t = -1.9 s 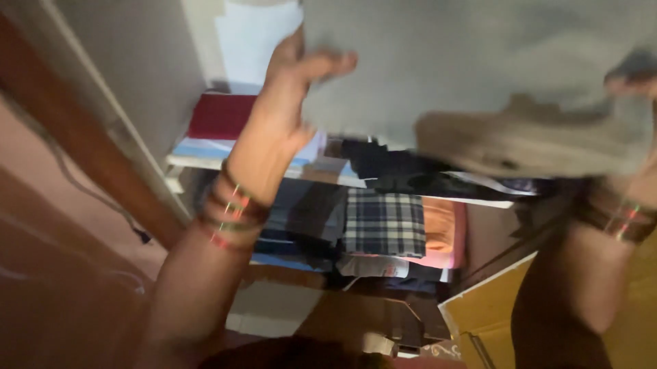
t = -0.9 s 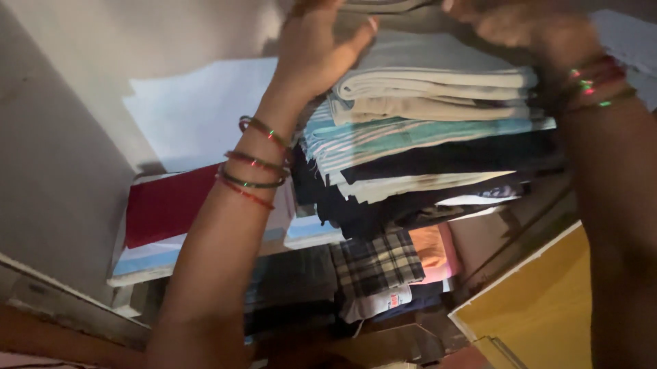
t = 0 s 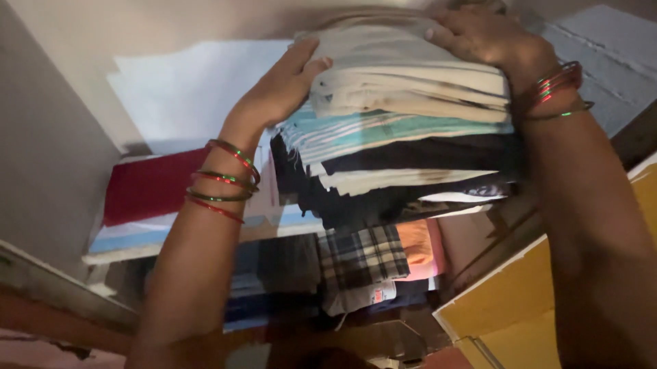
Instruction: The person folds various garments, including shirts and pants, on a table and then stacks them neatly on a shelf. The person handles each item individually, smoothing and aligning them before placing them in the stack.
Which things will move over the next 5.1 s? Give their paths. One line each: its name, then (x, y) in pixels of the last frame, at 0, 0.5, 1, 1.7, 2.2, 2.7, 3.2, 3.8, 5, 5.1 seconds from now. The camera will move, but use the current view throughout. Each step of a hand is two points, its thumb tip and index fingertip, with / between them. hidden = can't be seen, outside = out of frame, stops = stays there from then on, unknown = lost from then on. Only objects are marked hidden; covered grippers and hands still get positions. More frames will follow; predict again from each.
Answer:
folded light grey pants: (406, 67) (420, 65) stops
left hand: (328, 60)/(315, 39) (254, 118)/(253, 84) (202, 253)/(206, 234) outside outside outside outside outside outside outside
right hand: (430, 37)/(428, 15) (417, 142)/(406, 138) outside outside outside outside outside outside outside outside

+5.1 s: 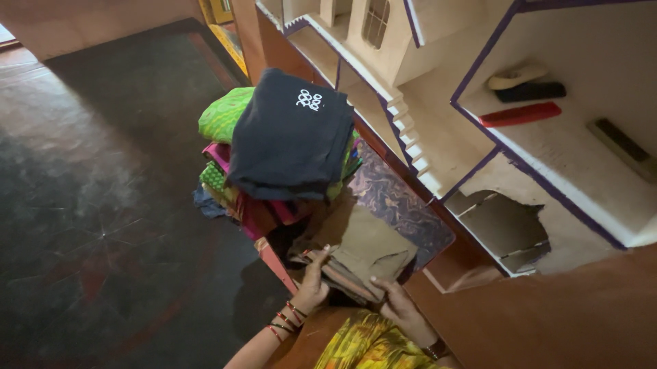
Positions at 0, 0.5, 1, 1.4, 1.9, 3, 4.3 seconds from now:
folded khaki pants: (364, 251) (353, 250) (360, 215) (374, 259) (395, 352) hidden hidden
left hand: (325, 248)/(334, 247) (331, 257)/(325, 248) (366, 256)/(367, 233) (353, 258)/(360, 248) (380, 295)/(391, 306) outside unknown
right hand: (374, 277)/(366, 270) (376, 273)/(382, 267) (343, 271)/(360, 251) (375, 306)/(386, 296) outside unknown

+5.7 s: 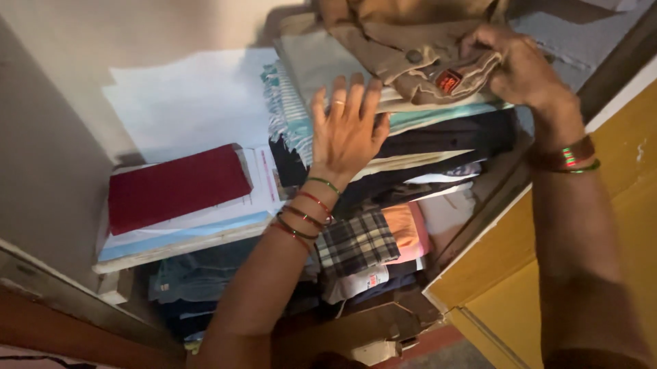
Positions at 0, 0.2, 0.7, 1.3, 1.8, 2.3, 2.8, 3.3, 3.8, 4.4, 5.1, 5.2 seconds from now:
folded khaki pants: (416, 46) (421, 48) (415, 43) (437, 48) stops
left hand: (386, 117)/(374, 84) (385, 117)/(374, 88) (383, 117)/(373, 87) (382, 117)/(374, 91) (330, 235)/(332, 208) outside outside outside unknown
right hand: (481, 80)/(466, 54) (496, 75)/(478, 40) (414, 35)/outside (411, 64)/(414, 33) (331, 311)/(329, 298) outside outside outside outside outside unknown

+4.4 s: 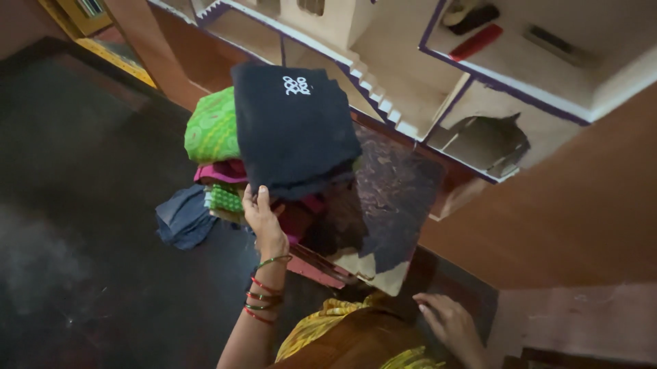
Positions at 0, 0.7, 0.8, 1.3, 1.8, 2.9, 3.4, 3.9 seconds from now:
dark garment with white Tokyo logo: (295, 128) (272, 119) (270, 116) (365, 159) (411, 270) outside outside hidden
left hand: (262, 188)/(256, 182) (260, 160)/(245, 134) (270, 152)/(245, 118) (349, 195)/(338, 148) (363, 230)/(371, 224) outside outside outside
right hand: (425, 308)/(421, 296) (349, 231)/(353, 197) (330, 215)/(344, 170) (388, 165)/(406, 137) (477, 253)/(471, 232) outside outside outside

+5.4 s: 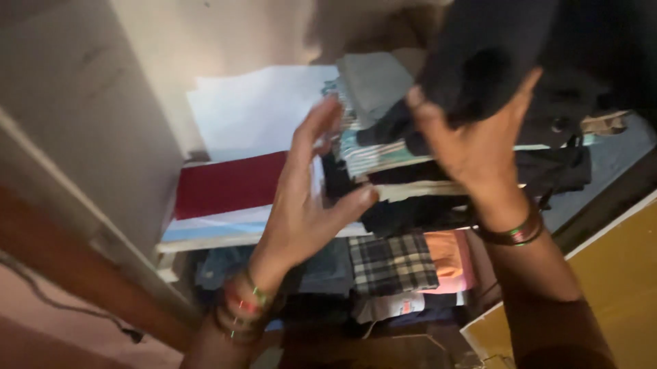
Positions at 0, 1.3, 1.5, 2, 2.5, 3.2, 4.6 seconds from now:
dark garment with white Tokyo logo: (503, 72) (457, 60) (462, 55) (456, 73) (458, 77) (471, 71) (464, 80)
left hand: (375, 197)/(329, 112) (363, 43)/(332, 30) (386, 24)/outside (452, 71)/(434, 45) (444, 69)/(428, 45) (442, 71)/(425, 46) (510, 53)/(484, 19)
right hand: (416, 103)/(468, 52) (547, 15)/(514, 18) (532, 37)/(504, 30) (495, 75)/(476, 64) (603, 117)/(612, 115) (592, 40)/(586, 31) (512, 30)/(514, 10)

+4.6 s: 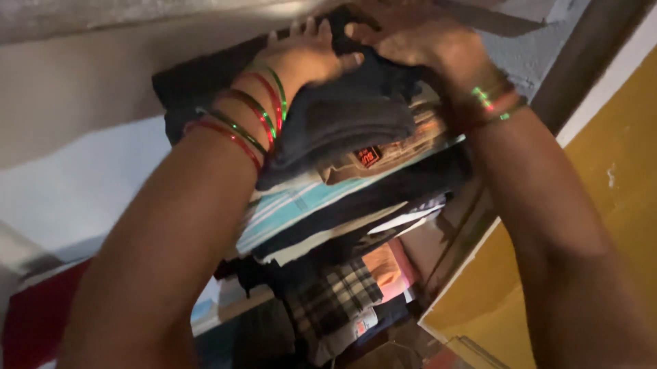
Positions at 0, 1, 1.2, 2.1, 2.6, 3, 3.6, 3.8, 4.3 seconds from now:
dark garment with white Tokyo logo: (318, 108) (312, 104) (309, 106) (302, 106) stops
left hand: (363, 58)/(327, 19) (365, 73)/(337, 48) (356, 77)/(328, 49) (310, 88)/(286, 57) (306, 87)/(282, 54) (230, 76)/(230, 69) (313, 236)/(290, 194) (314, 231)/(293, 190) (346, 286)/(307, 257)
right hand: (354, 33)/(351, 6) (351, 53)/(353, 25) (350, 54)/(357, 28) (374, 18)/(362, 11) (354, 122)/(343, 89) (512, 174)/(502, 116) (435, 145)/(450, 96) (438, 141)/(449, 94) (453, 205)/(465, 165)

